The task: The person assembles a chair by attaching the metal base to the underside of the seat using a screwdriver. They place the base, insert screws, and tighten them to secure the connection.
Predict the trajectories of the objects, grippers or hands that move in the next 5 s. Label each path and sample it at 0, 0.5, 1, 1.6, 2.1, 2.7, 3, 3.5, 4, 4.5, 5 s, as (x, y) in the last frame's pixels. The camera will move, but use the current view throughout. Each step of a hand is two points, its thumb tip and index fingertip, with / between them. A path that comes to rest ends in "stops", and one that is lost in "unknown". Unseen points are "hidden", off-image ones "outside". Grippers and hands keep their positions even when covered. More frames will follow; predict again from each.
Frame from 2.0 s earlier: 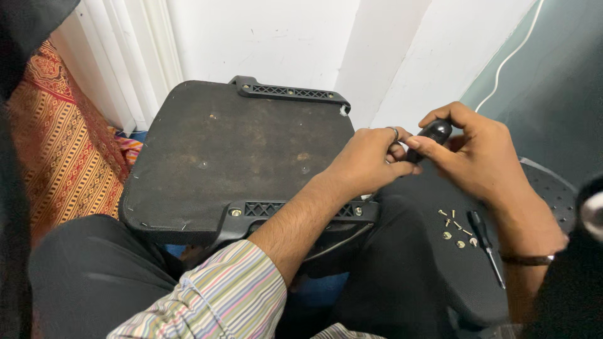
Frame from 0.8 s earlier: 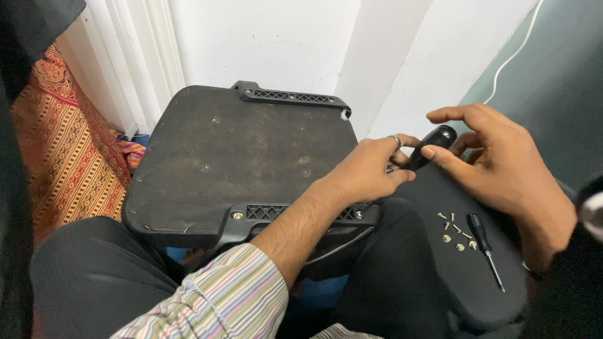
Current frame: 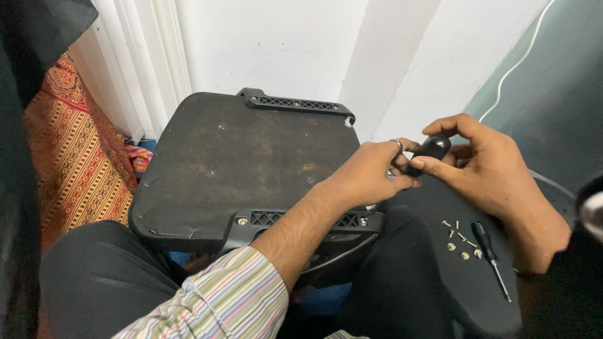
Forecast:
large black-handled screwdriver: (418, 164) (417, 170) (415, 171) (412, 169) (410, 173) (417, 165) (408, 168) (409, 166) (410, 172) (419, 176) (422, 177)
left hand: (418, 184)/(417, 149) (414, 187)/(419, 152) (412, 187)/(417, 153) (411, 189)/(416, 154) (406, 195)/(407, 169) (409, 190)/(407, 167) (410, 186)/(405, 165) (406, 181)/(402, 171) (261, 172)/(249, 163) (208, 191)/(150, 175) (211, 193)/(153, 175)
right hand: (423, 165)/(428, 134) (423, 167)/(429, 135) (423, 170)/(426, 138) (420, 168)/(421, 137) (413, 164)/(431, 139) (412, 170)/(425, 139) (414, 171)/(427, 139) (419, 164)/(422, 136) (420, 156)/(446, 149) (429, 171)/(441, 153) (433, 165)/(450, 155)

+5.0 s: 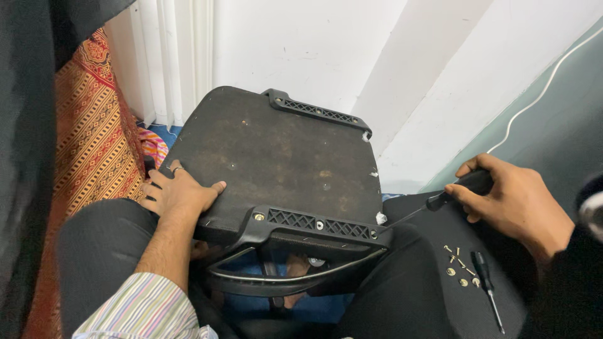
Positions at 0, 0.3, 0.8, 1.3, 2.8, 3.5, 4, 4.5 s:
large black-handled screwdriver: (438, 201) (442, 201) (446, 198) (446, 200) (429, 195) (416, 199) (415, 203) (415, 206)
left hand: (224, 187)/(169, 161) (223, 186)/(169, 161) (299, 208)/(279, 179) (316, 243)/(306, 210) (315, 242)/(304, 214) stops
right hand: (451, 191)/(469, 183) (462, 189)/(478, 185) (469, 183)/(483, 181) (465, 185)/(479, 181) (433, 180)/(460, 171) (413, 195)/(436, 176) (414, 198)/(417, 176) (413, 192)/(436, 182)

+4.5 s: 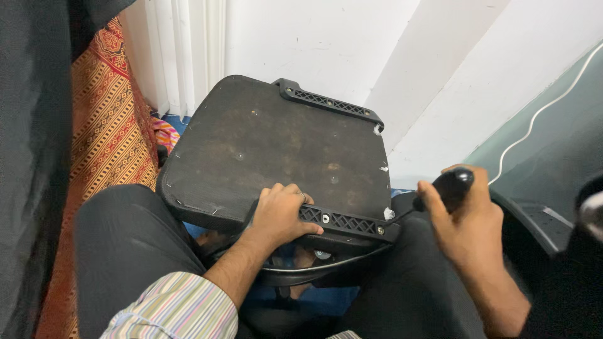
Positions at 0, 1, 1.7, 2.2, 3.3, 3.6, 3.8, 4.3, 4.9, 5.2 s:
large black-handled screwdriver: (426, 201) (428, 248) (401, 261) (414, 256) (492, 223) (468, 238) (464, 252) (459, 256) (453, 252) (463, 207)
black chair seat with armrests: (281, 157) (285, 153) (257, 160) (280, 190) (308, 167) (301, 193) (296, 206) (292, 213) (294, 223) (303, 212)
left hand: (320, 235)/(309, 205) (353, 206)/(331, 184) (370, 180)/(346, 173) (222, 121)/(192, 134) (159, 68)/(142, 86) (164, 119)/(143, 140) (168, 138)/(148, 163) (169, 152)/(157, 164) (250, 122)/(222, 100) (345, 117)/(324, 120)
right hand: (424, 187)/(449, 177) (394, 237)/(404, 253) (373, 240)/(379, 224) (380, 236)/(388, 227) (443, 195)/(451, 200) (424, 223)/(434, 224) (419, 230)/(429, 232) (410, 231)/(422, 229) (407, 236)/(424, 234) (413, 178)/(414, 165)

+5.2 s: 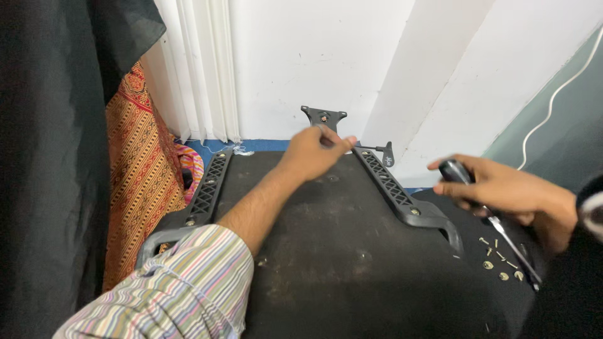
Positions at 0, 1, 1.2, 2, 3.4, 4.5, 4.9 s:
large black-handled screwdriver: (486, 213) (296, 182) (300, 185) (284, 141) (310, 47) (254, 122) (262, 128)
chair base with metal mounting plate and gas cylinder: (324, 121) (326, 134) (324, 136) (362, 88) (333, 179) (333, 182) (326, 181)
left hand: (354, 141)/(334, 145) (289, 164)/(305, 171) (293, 164)/(307, 175) (307, 127)/(294, 148) (368, 29)/(328, 55) (271, 115)/(263, 141) (273, 121)/(264, 146)
right hand: (429, 190)/(429, 176) (331, 131)/(335, 143) (328, 133)/(329, 143) (368, 92)/(376, 88) (383, 197)/(372, 174) (343, 145)/(330, 151) (340, 145)/(327, 149)

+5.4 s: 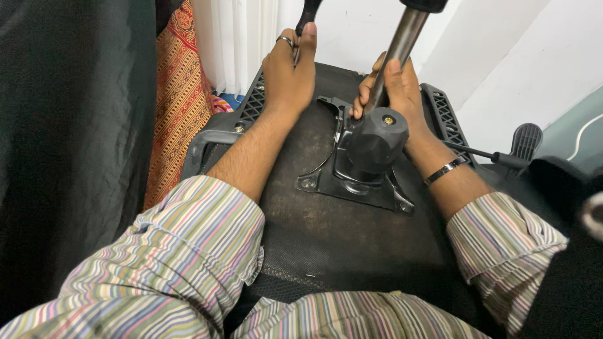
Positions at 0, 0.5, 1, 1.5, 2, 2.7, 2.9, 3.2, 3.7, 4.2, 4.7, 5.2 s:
large black-handled screwdriver: (301, 40) (285, 41) (320, 36) (338, 51) (351, 45) (352, 50) (347, 46) (339, 46) (338, 48) (341, 45) (330, 37) (322, 34)
chair base with metal mounting plate and gas cylinder: (373, 104) (384, 97) stops
handful of brass bolts with washers: hidden hidden hidden hidden hidden (511, 233) (518, 237) (530, 244) (551, 256) (548, 259) hidden hidden
left hand: (311, 27)/(300, 59) (301, 35)/(287, 42) (329, 44)/(315, 52) (351, 56)/(331, 66) (363, 51)/(347, 63) (366, 54)/(346, 68) (360, 52)/(340, 66) (354, 50)/(334, 63) (350, 53)/(332, 64) (352, 51)/(334, 63) (342, 43)/(329, 59) (335, 36)/(322, 56)
right hand: (397, 63)/(376, 72) (451, 72)/(435, 84) (415, 111)/(408, 103) (448, 83)/(432, 77) (556, 88)/(535, 83) (510, 219)/(532, 231) (502, 226)/(523, 236) (509, 225)/(527, 235) (518, 225)/(532, 232) (522, 228)/(532, 234) (525, 224)/(530, 228) (565, 198)/(563, 198)

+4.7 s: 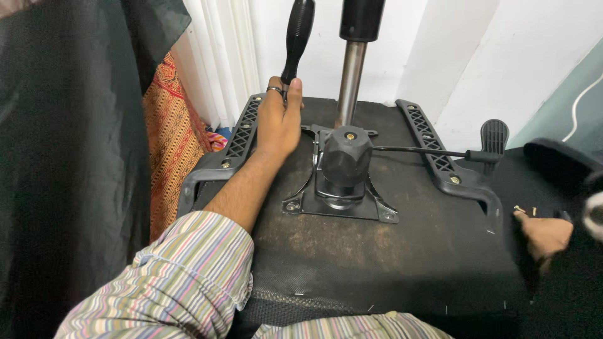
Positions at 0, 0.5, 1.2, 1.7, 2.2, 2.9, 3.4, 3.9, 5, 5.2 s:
large black-handled screwdriver: (287, 77) (281, 75) (260, 103) (255, 109) (262, 101) (310, 97) stops
handful of brass bolts with washers: hidden hidden (345, 210) (344, 224) stops
single brass bolt: hidden hidden hidden hidden (344, 229) (394, 208) (388, 213) (386, 212) (389, 213) (392, 212)
left hand: (297, 81)/(292, 95) (292, 75)/(286, 93) (261, 82)/(275, 97) (260, 90)/(268, 106) (276, 86)/(275, 101) (348, 112)/(318, 107) (347, 116)/(323, 108) (347, 115)/(322, 109) stops
right hand: (523, 217)/(529, 220) (552, 186)/(552, 187) (342, 220)/(340, 208) (343, 235)/(333, 220) (352, 227)/(340, 210) (404, 211)/(394, 202) (395, 216)/(391, 209) (394, 217)/(393, 211) (388, 222)/(380, 207) (393, 224)/(391, 203)

